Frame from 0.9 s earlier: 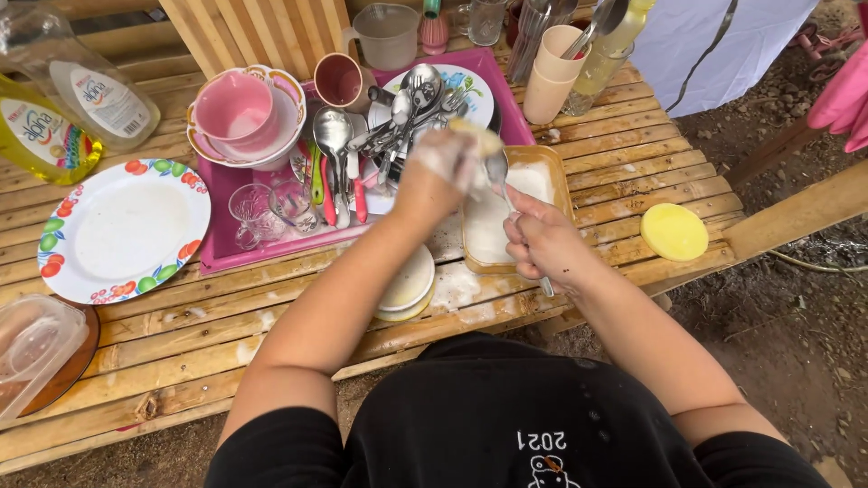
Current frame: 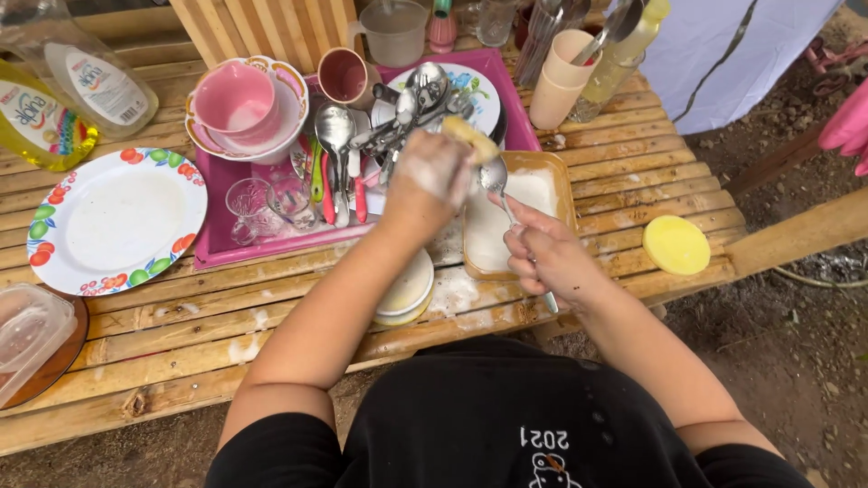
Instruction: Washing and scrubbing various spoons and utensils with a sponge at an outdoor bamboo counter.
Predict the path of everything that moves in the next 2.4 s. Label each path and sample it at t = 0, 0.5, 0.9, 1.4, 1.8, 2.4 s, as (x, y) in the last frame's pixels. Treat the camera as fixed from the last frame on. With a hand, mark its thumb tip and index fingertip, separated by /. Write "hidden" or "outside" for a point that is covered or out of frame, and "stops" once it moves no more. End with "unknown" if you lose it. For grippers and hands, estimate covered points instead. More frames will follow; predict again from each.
yellow and green sponge: (469, 138) (468, 149) (462, 162) (454, 170) (452, 173) (437, 190)
metal spoon: (513, 221) (505, 222) (502, 223) (499, 229) (494, 232) (491, 240)
left hand: (471, 173)/(470, 161) (462, 176)/(451, 154) (460, 182)/(447, 147) (445, 186)/(441, 151) (444, 182)/(441, 154) (437, 193)/(432, 176)
right hand: (514, 233)/(491, 198) (508, 237)/(488, 199) (506, 243)/(483, 204) (502, 251)/(478, 208) (498, 251)/(474, 210) (494, 257)/(471, 221)

